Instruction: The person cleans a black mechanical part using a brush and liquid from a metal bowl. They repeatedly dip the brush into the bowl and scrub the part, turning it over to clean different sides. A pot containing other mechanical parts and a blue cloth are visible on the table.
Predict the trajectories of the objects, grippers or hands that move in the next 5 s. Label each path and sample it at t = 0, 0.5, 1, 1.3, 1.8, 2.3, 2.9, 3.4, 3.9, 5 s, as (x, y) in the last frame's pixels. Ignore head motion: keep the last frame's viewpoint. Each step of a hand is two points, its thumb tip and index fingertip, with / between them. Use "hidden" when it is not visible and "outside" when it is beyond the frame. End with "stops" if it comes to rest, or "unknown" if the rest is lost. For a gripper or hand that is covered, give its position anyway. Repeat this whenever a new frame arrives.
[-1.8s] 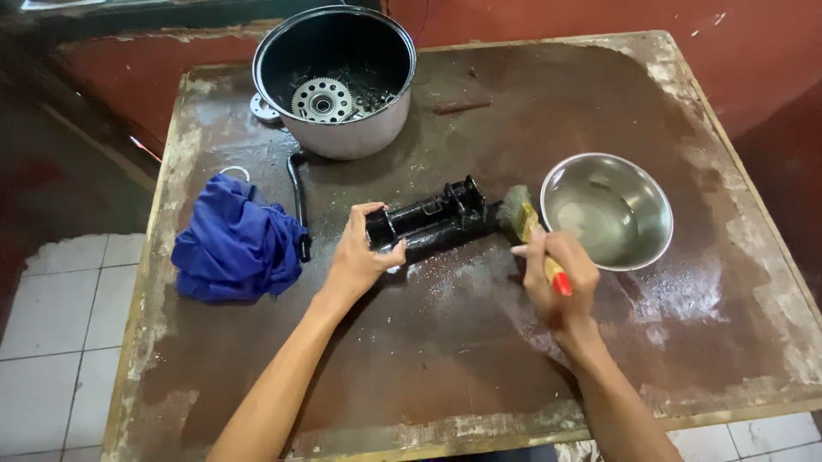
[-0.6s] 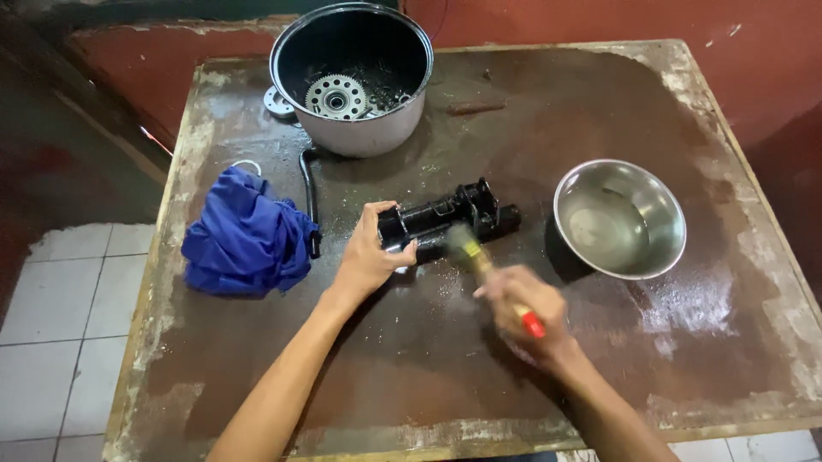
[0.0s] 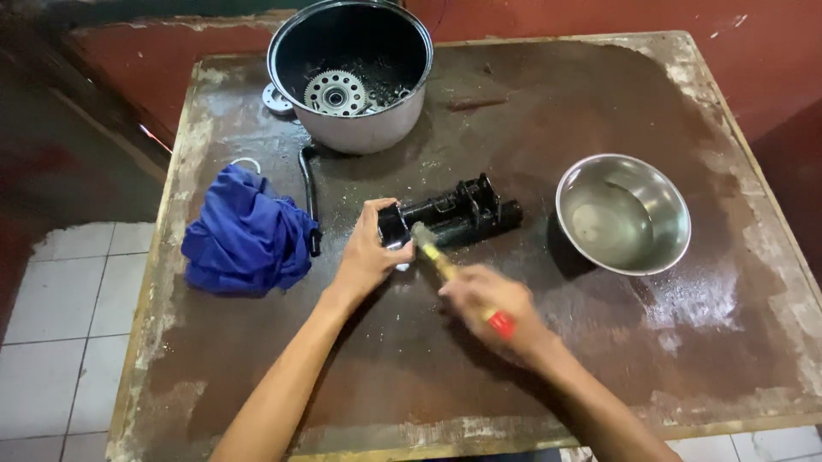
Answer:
paintbrush with red-tipped handle: (459, 280) (484, 267) (493, 262) (483, 272) (478, 273) (494, 256) (497, 254) (477, 265) (459, 281) (490, 268)
right hand: (457, 297)/(453, 294) (477, 271)/(473, 272) (489, 266)/(482, 269) (479, 271)/(473, 280) (476, 280)/(476, 287) (489, 257)/(483, 260) (496, 255)/(489, 256) (473, 267)/(470, 275) (454, 288)/(449, 287) (489, 260)/(481, 272)

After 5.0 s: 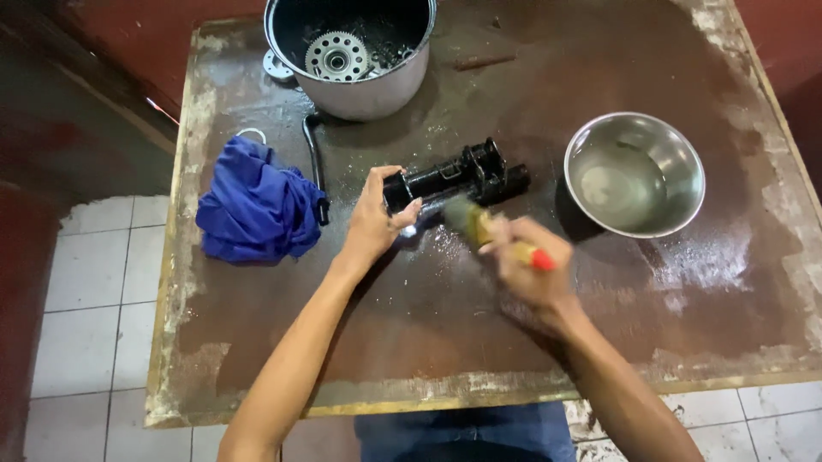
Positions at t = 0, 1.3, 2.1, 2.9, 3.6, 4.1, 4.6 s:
paintbrush with red-tipped handle: (497, 235) (492, 229) (484, 232) (489, 223) (465, 176) (465, 174) (470, 214)
right hand: (497, 226)/(489, 240) (493, 226)/(488, 230) (477, 238)/(476, 238) (489, 226)/(481, 231) (456, 168)/(461, 188) (456, 164)/(458, 179) (466, 210)/(464, 214)

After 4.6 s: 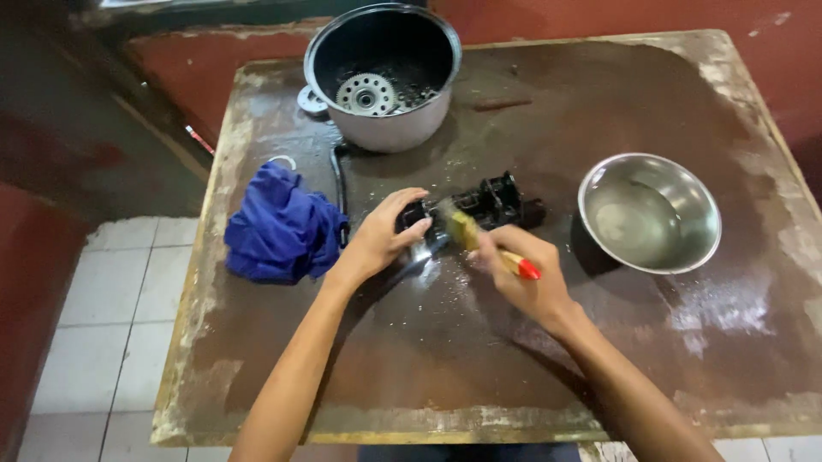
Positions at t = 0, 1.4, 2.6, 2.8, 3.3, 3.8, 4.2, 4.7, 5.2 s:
black tubular mechanical part: (466, 214) (470, 213) (466, 220) (467, 220) (475, 222) (474, 223) (474, 231) (467, 227) (466, 227)
paintbrush with red-tipped handle: (485, 243) (556, 252) (561, 264) (552, 268) (559, 262) (564, 266) (536, 269) (535, 295) (527, 256)
left hand: (425, 226)/(422, 196) (474, 250)/(459, 184) (462, 256)/(452, 196) (460, 254)/(451, 196) (467, 265)/(467, 190) (465, 262)/(467, 196) (444, 244)/(427, 201) (434, 236)/(415, 203) (433, 226)/(412, 200)
right hand: (482, 239)/(479, 243) (543, 257)/(538, 264) (559, 262)/(550, 265) (556, 263)/(546, 269) (535, 270)/(547, 268) (554, 268)/(548, 274) (535, 271)/(529, 274) (527, 292)/(530, 300) (516, 265)/(512, 269)

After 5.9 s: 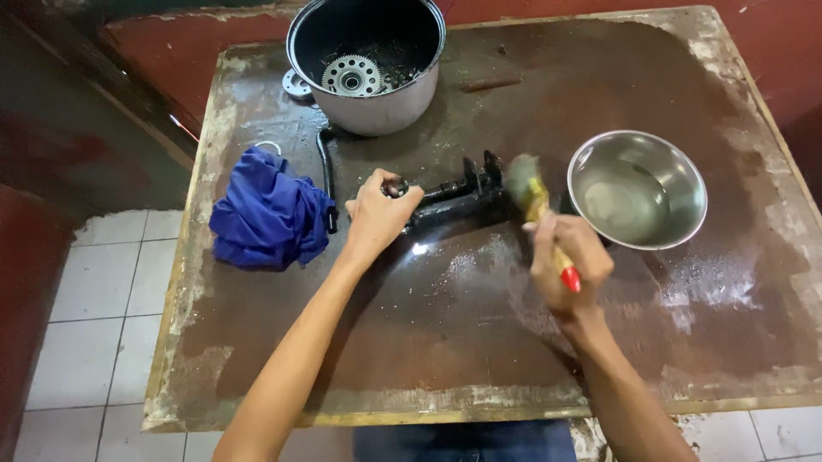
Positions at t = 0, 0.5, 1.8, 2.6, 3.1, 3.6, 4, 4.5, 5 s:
paintbrush with red-tipped handle: (543, 222) (498, 247) (523, 225) (509, 233) (519, 237) (522, 231) (540, 220) (484, 267) (511, 235)
right hand: (532, 228)/(527, 234) (506, 244)/(502, 245) (519, 231)/(515, 238) (511, 237)/(503, 240) (525, 236)/(513, 238) (520, 231)/(512, 240) (527, 225)/(521, 232) (498, 265)/(497, 263) (509, 237)/(503, 240)

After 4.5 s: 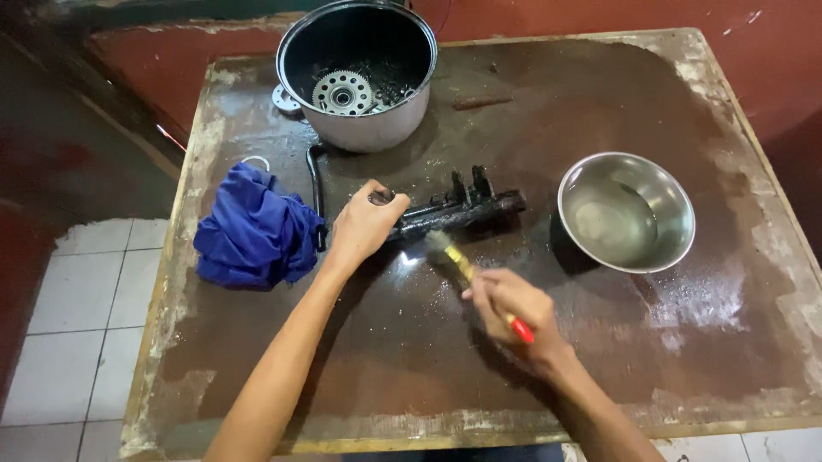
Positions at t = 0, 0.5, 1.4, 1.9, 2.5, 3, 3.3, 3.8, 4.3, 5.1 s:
paintbrush with red-tipped handle: (478, 285) (505, 252) (474, 272) (496, 253) (495, 253) (457, 282) (462, 287) (493, 263) (481, 265) (468, 287)
left hand: (404, 200)/(388, 201) (408, 208)/(391, 201) (415, 230)/(397, 199) (414, 237)/(396, 204) stops
right hand: (492, 282)/(491, 280) (502, 255)/(497, 258) (477, 272)/(475, 277) (485, 263)/(477, 269) (481, 261)/(475, 265) (458, 281)/(457, 287) (465, 280)/(465, 286) (487, 267)/(486, 277) (477, 270)/(477, 278) (472, 278)/(466, 280)

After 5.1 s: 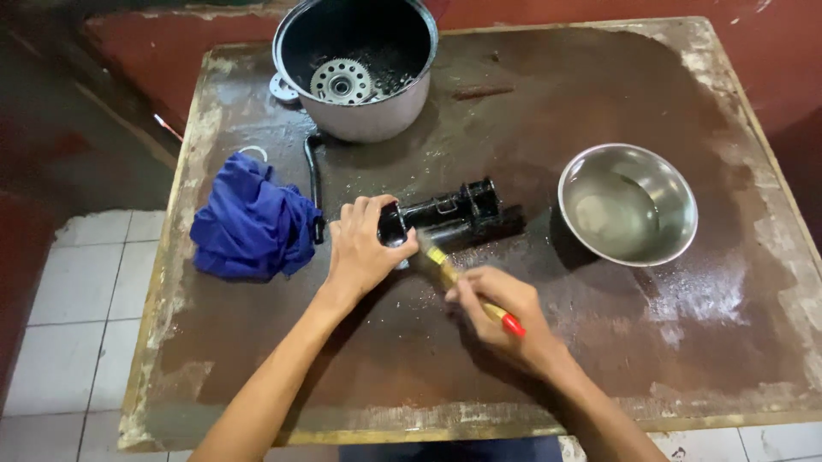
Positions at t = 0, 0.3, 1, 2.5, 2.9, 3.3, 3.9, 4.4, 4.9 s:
paintbrush with red-tipped handle: (465, 284) (508, 269) (695, 228) (556, 282) (559, 273) (507, 309) (494, 299) (521, 258) (521, 244)
right hand: (469, 275)/(463, 276) (509, 260)/(505, 264) (719, 217)/(722, 225) (559, 272)/(548, 283) (556, 279)/(544, 284) (516, 297)/(509, 310) (496, 300)/(492, 305) (515, 258)/(504, 261) (516, 235)/(507, 242)

